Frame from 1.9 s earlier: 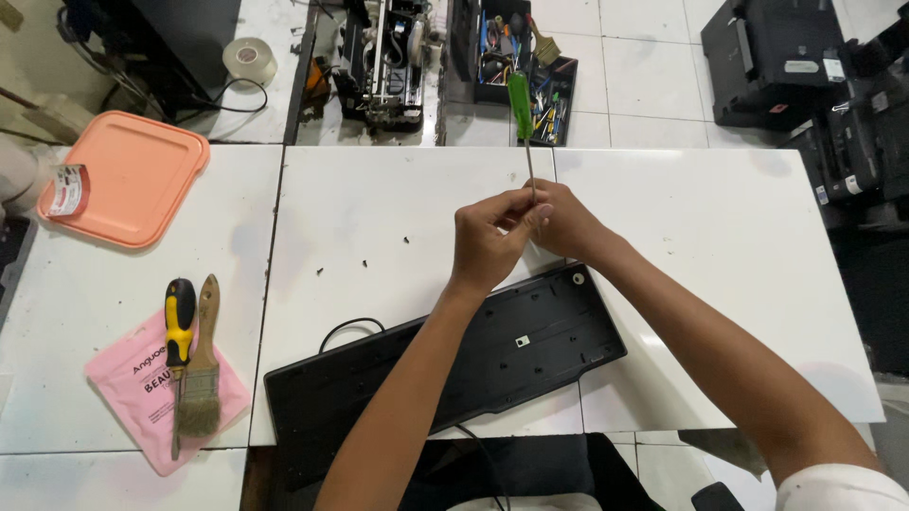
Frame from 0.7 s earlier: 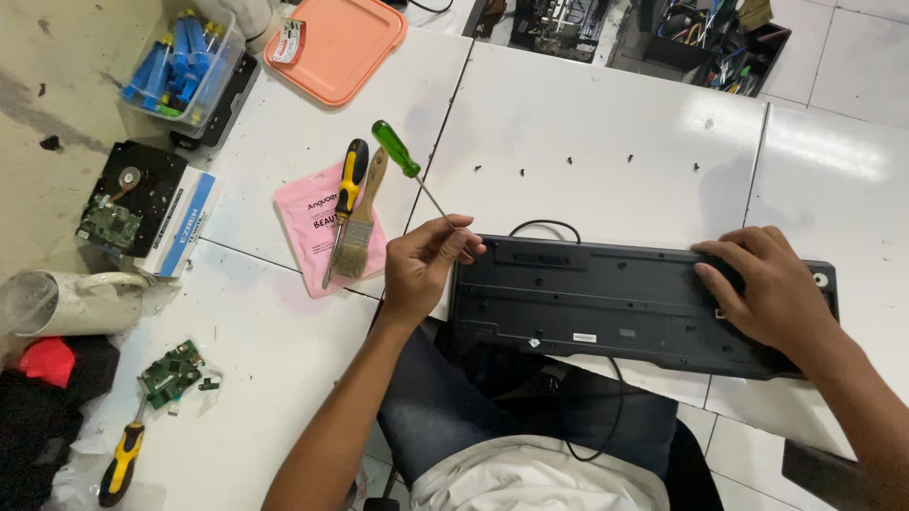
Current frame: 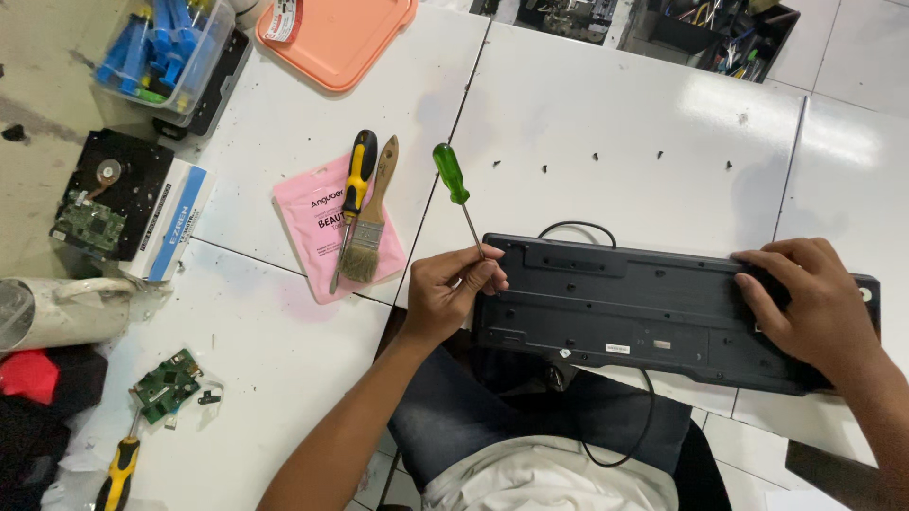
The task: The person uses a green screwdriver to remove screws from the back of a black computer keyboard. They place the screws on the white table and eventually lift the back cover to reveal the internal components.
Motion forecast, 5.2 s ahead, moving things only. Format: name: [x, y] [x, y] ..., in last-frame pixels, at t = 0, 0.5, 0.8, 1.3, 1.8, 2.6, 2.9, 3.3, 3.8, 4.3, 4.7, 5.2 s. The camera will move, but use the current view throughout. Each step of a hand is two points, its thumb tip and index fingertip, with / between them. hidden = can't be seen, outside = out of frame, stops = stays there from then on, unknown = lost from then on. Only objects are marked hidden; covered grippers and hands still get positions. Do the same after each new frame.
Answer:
green-handled screwdriver: [463, 203] [473, 218] [473, 219] [493, 252] [515, 277] hidden hidden hidden hidden [517, 297] [439, 229] [427, 199]
left hand: [492, 266]/[502, 256] [497, 272]/[507, 265] [497, 271]/[508, 265] [507, 284]/[514, 277] [519, 297]/[526, 288] [519, 311]/[505, 232] [493, 300]/[504, 276] [496, 288]/[469, 303] [519, 283]/[515, 280] [514, 284]/[510, 281] [503, 261]/[486, 251] [491, 262]/[477, 251]
right hand: [743, 280]/[742, 253] [743, 281]/[742, 255] [744, 282]/[743, 255] [744, 280]/[743, 254] [673, 308]/[686, 236] [520, 297]/[508, 279] [513, 289]/[524, 295] [512, 320]/[487, 336] [561, 286]/[525, 274] [516, 315]/[482, 224] [523, 295]/[518, 269] [514, 289]/[513, 282]

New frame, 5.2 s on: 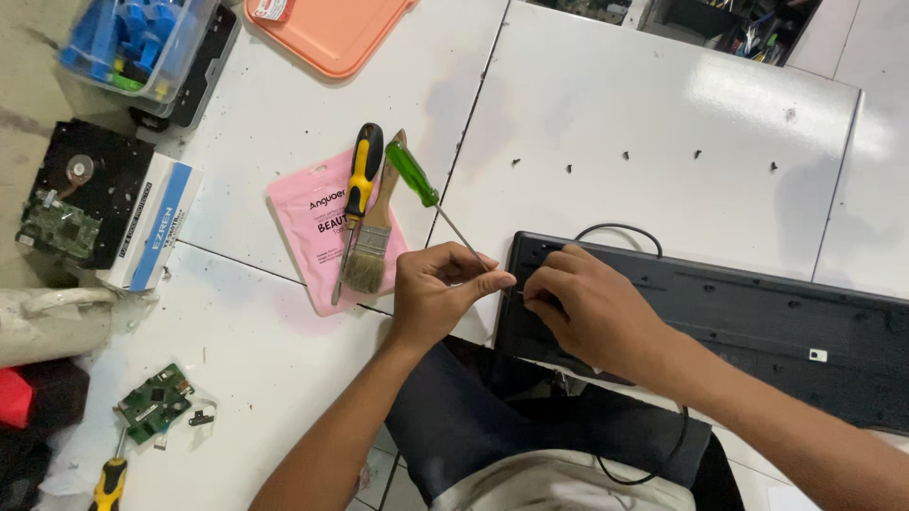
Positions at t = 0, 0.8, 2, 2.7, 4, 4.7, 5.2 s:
green-handled screwdriver: [436, 206] [454, 181] [733, 296] outside outside outside outside
left hand: [506, 276]/[491, 263] [505, 271]/[497, 259] [668, 317]/[677, 307] [897, 379]/outside outside outside outside
right hand: [530, 304]/[529, 296] [523, 304]/[530, 292] [692, 317]/[670, 274] outside outside outside outside

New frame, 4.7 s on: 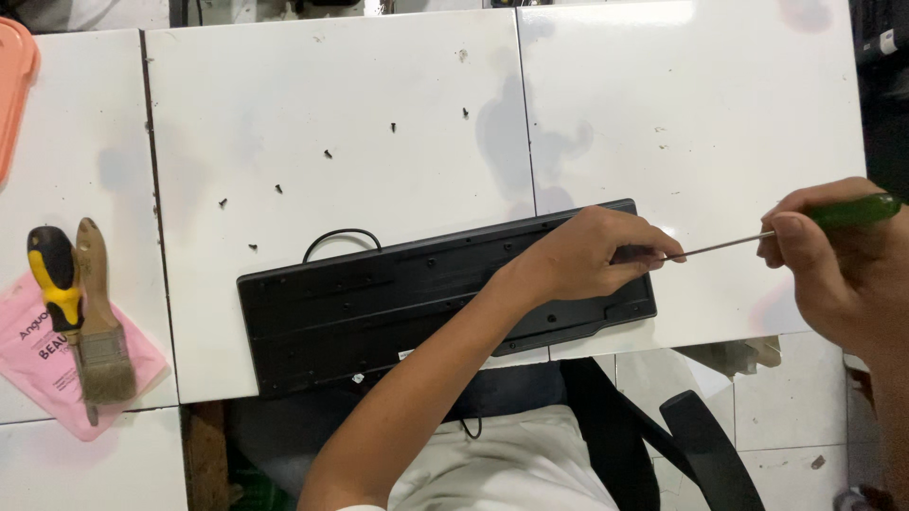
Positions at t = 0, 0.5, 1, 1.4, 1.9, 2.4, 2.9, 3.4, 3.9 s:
green-handled screwdriver: [774, 234] [770, 233] [772, 235] [770, 235] [761, 257] [738, 263] [748, 240] [746, 260] [708, 226]
left hand: [655, 262]/[682, 257] [655, 259]/[683, 256] [656, 263]/[681, 262] [656, 260]/[682, 257] [663, 269]/[685, 265] [660, 269]/[671, 267] [667, 266]/[688, 257] [676, 285]/[700, 263] [672, 270]/[679, 259]
right hand: [785, 209]/[778, 218] [784, 209]/[781, 213] [787, 210]/[785, 216] [785, 210]/[785, 219] [757, 260]/[744, 248] [773, 267]/[737, 238] [810, 257]/[729, 224] [774, 271]/[748, 226] [797, 266]/[792, 180]

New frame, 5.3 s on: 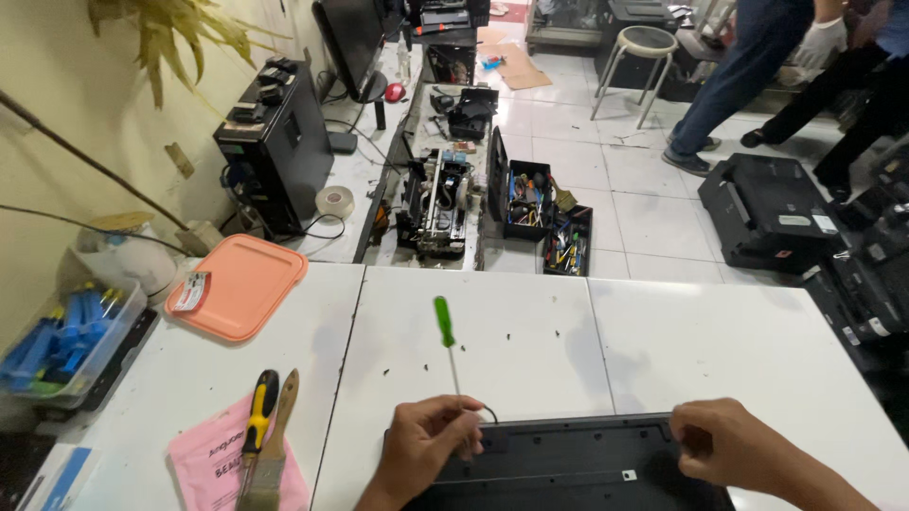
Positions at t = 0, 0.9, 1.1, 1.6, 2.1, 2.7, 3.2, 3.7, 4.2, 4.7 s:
green-handled screwdriver: [450, 349] [314, 349] [318, 351] [332, 348] [525, 432] [398, 476] [393, 470] [399, 471] outside hidden
left hand: [474, 416]/[482, 414] [348, 391]/[362, 382] [351, 392]/[365, 384] [366, 396]/[379, 388] [459, 478]/[463, 460] outside outside outside outside outside
right hand: [694, 458]/[694, 449] [422, 403]/[422, 391] [421, 401]/[422, 393] [445, 395]/[436, 383] [504, 437]/[501, 435] [365, 488]/[383, 485] [356, 483]/[374, 478] [361, 490]/[381, 483] outside outside

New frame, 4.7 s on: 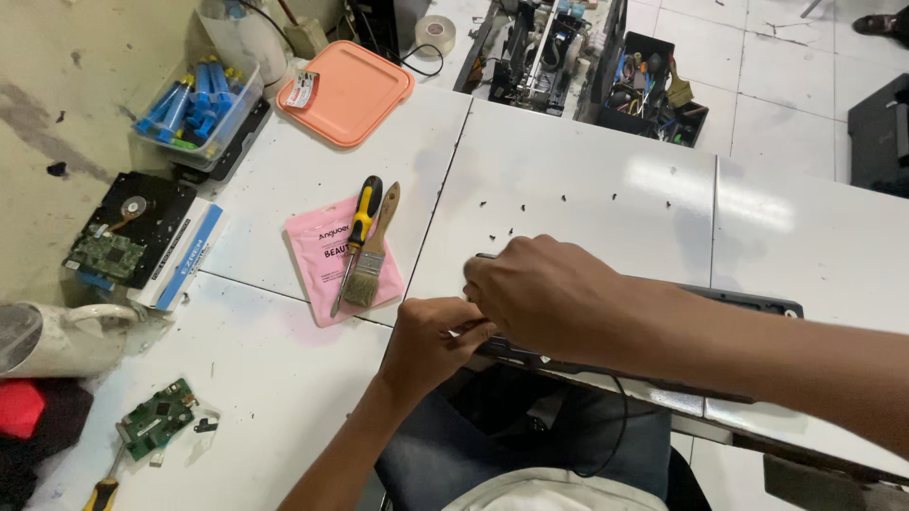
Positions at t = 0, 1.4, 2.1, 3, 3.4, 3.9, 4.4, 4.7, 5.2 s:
green-handled screwdriver: hidden [468, 295] [454, 299] [442, 295] [426, 279] [439, 271] [479, 250] [614, 272] [651, 313]
left hand: [492, 323]/[482, 331] [493, 312]/[471, 307] [489, 313]/[464, 302] [477, 308]/[453, 307] [461, 303]/[438, 301] [471, 295]/[447, 290] [510, 276]/[485, 268] [606, 303]/[599, 279] [564, 365]/[572, 336]
right hand: [500, 307]/[515, 311] [504, 329]/[497, 315] [483, 331]/[490, 330] [482, 344]/[483, 348] [466, 338]/[475, 349] [553, 249]/[561, 245] [559, 225]/[557, 223] [621, 283]/[597, 268] [649, 314]/[643, 315]

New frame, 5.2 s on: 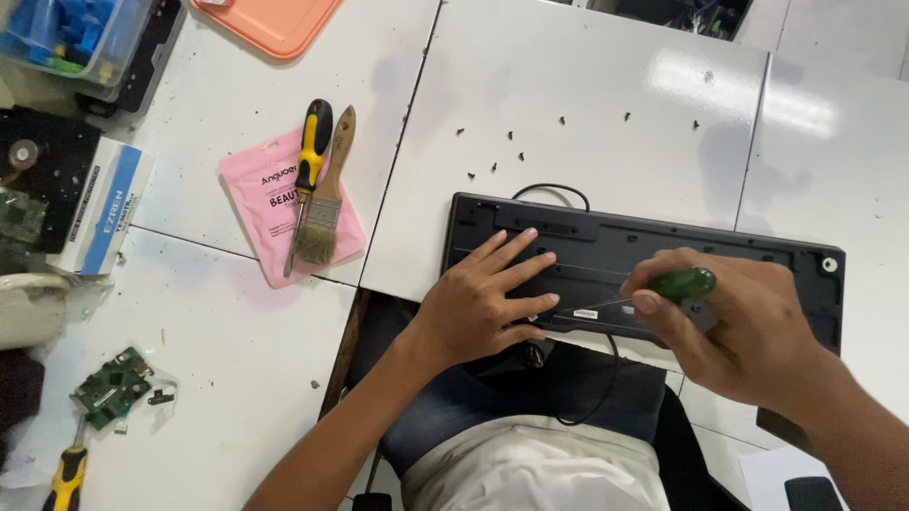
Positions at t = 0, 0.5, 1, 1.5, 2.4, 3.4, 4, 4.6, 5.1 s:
green-handled screwdriver: [646, 294] [658, 296] [639, 292] [623, 324] [581, 331] [377, 201] [424, 203] [817, 312] [837, 337]
left hand: [544, 332]/[554, 301] [544, 330]/[556, 309] [572, 324]/[573, 320] [565, 325]/[587, 319] [601, 351]/[601, 324] [445, 229]/[424, 207] [464, 228]/[454, 212] [753, 338]/[779, 321] [751, 361]/[779, 353]
right hand: [644, 297]/[636, 293] [656, 298]/[649, 295] [634, 297]/[628, 287] [610, 335]/[607, 325] [611, 357]/[588, 307] [555, 325]/[551, 320] [549, 166]/[544, 164] [787, 310]/[789, 315] [825, 328]/[831, 341]

